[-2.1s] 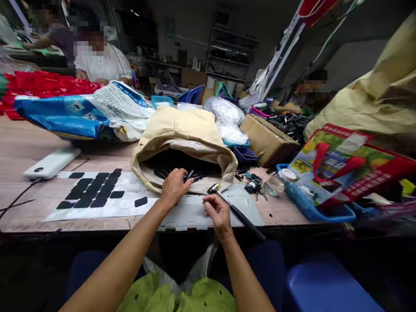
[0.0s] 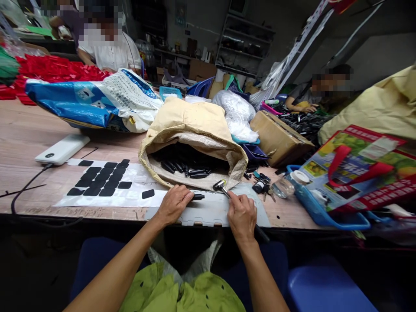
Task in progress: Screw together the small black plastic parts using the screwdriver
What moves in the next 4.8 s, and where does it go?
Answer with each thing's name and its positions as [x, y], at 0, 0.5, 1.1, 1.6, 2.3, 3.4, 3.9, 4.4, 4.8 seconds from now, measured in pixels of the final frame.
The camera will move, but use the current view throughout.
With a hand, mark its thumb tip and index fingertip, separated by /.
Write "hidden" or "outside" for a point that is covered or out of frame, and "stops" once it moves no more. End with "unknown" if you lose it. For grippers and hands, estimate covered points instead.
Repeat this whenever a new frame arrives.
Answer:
small hammer with black handle: [241, 211] [241, 210] [241, 210] [241, 210] [241, 210] [242, 211] [238, 208] [226, 219] [228, 220]
black plastic part: hidden hidden hidden hidden hidden [201, 176] [194, 194] stops
left hand: [194, 193]/[189, 203] [193, 193]/[188, 204] [193, 195]/[186, 207] [195, 203]/[189, 205] [191, 257]/[190, 254] [202, 181]/[201, 178] [196, 198]/[196, 192] [195, 200]/[194, 196] [194, 201]/[195, 196]
right hand: [234, 201]/[229, 192] [196, 201]/[196, 197] [195, 205]/[197, 202] [201, 209]/[198, 202] [223, 192]/[227, 192] [223, 192]/[227, 192] [225, 192]/[226, 191] [209, 202]/[205, 188] [212, 200]/[207, 187]

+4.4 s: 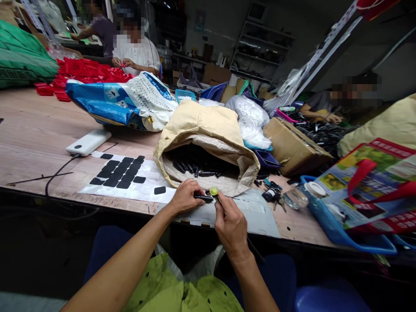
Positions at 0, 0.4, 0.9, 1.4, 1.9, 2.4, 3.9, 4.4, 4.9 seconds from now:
small hammer with black handle: [235, 224] [237, 225] [252, 216] stops
black plastic part: [203, 197] [202, 198] [202, 198] [204, 198] [202, 198] [202, 193] [204, 198] [203, 194] [195, 223]
left hand: [204, 202]/[203, 197] [203, 202]/[204, 197] [202, 201]/[205, 197] [204, 202]/[207, 197] [202, 198]/[203, 199] [201, 194]/[205, 191] [206, 201]/[206, 196] [208, 199]/[201, 200] [197, 234]/[200, 228]
right hand: [219, 204]/[215, 190] [221, 204]/[217, 190] [238, 199]/[231, 188] [208, 203]/[207, 196] [206, 201]/[203, 200] [209, 203]/[208, 193] [208, 204]/[206, 199] [209, 201]/[209, 210] [209, 202]/[206, 208]

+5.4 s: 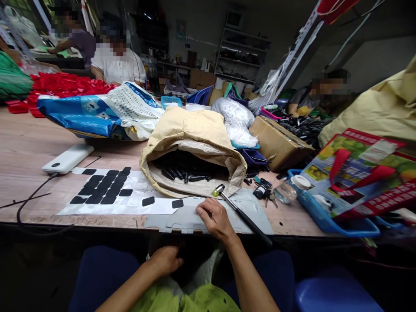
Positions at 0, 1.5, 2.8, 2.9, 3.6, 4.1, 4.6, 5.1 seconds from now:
left hand: [180, 262]/[185, 251] [196, 206]/[196, 201] [197, 205]/[199, 200] [196, 205]/[199, 200] [198, 197]/[198, 202] [199, 199]/[195, 205] [199, 200]/[199, 200] [185, 253]/[188, 247]
right hand: [199, 208]/[198, 214] [231, 203]/[231, 203] [227, 207]/[222, 195] [232, 205]/[227, 193] [202, 209]/[202, 194] [200, 204]/[202, 205] [203, 205]/[204, 195] [219, 197]/[215, 193]

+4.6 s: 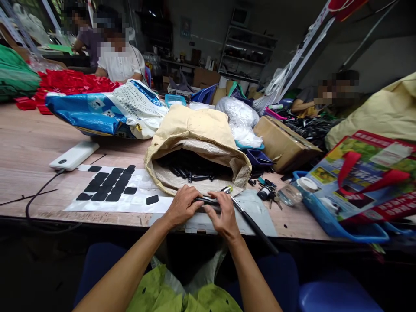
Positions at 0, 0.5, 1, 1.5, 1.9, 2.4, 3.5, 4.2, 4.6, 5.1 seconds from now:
small hammer with black handle: [249, 219] [249, 219] [249, 219] [249, 219] [249, 219] [249, 219] [233, 228] [246, 218] stops
black plastic part: hidden hidden hidden hidden [180, 166] [200, 201] [197, 200] [199, 196] [181, 180] [179, 179]
left hand: [203, 200]/[203, 200] [188, 253]/[191, 247] [206, 255]/[208, 254] [178, 166]/[175, 168] [185, 173]/[181, 164] [202, 205]/[203, 198] [200, 203]/[202, 200] [201, 196]/[202, 197] [181, 176]/[185, 178] [177, 174]/[183, 175]
right hand: [207, 205]/[208, 195] [224, 198]/[219, 194] [219, 199]/[216, 197] [221, 198]/[217, 197] [225, 198]/[222, 197] [236, 204]/[237, 201] [222, 211]/[217, 207] [234, 202]/[234, 198] stops

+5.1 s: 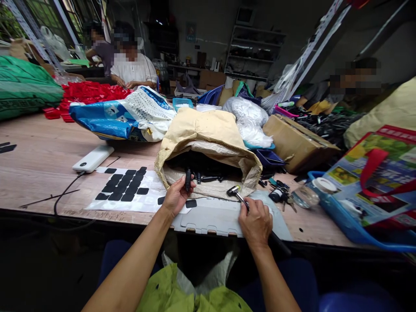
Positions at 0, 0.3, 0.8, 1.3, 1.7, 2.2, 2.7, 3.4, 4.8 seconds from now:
small hammer with black handle: [259, 221] [258, 221] [259, 221] [259, 222] [258, 221] [258, 220] [257, 220] [246, 232] [257, 220]
black plastic part: [188, 180] [189, 180] [211, 249] hidden hidden hidden hidden hidden hidden
black plastic part: hidden hidden hidden hidden hidden [203, 186] [210, 203] [208, 201] [213, 200]
left hand: [186, 175]/[192, 176] [187, 176]/[192, 177] [213, 251]/[214, 257] [209, 269]/[209, 260] [205, 184]/[206, 188] [204, 191]/[205, 187] [213, 208]/[212, 201] [213, 205]/[212, 201] [210, 196]/[207, 205]
right hand: [244, 204]/[245, 200] [244, 204]/[245, 200] [244, 205]/[245, 200] [244, 205]/[245, 200] [244, 204]/[245, 200] [244, 205]/[245, 200] [243, 203]/[244, 201] [233, 212]/[229, 209] [212, 201]/[212, 200]

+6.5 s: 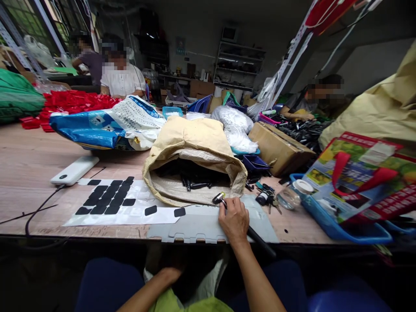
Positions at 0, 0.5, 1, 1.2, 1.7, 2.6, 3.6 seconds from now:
small hammer with black handle: [244, 225] [245, 226] [244, 225] [244, 225] [244, 225] [247, 223] [235, 229]
black plastic part: hidden hidden hidden hidden [210, 201] [203, 209] [202, 208]
left hand: [189, 260]/[192, 253] [195, 186]/[195, 191] [182, 183]/[182, 181] [187, 196]/[189, 195] [213, 208]/[207, 205] [200, 211]/[199, 208] [200, 211]/[200, 207]
right hand: [223, 204]/[224, 201] [223, 204]/[225, 202] [222, 204]/[224, 202] [222, 204]/[224, 202] [222, 205]/[225, 202] [235, 207]/[234, 208] [223, 213]/[217, 204]

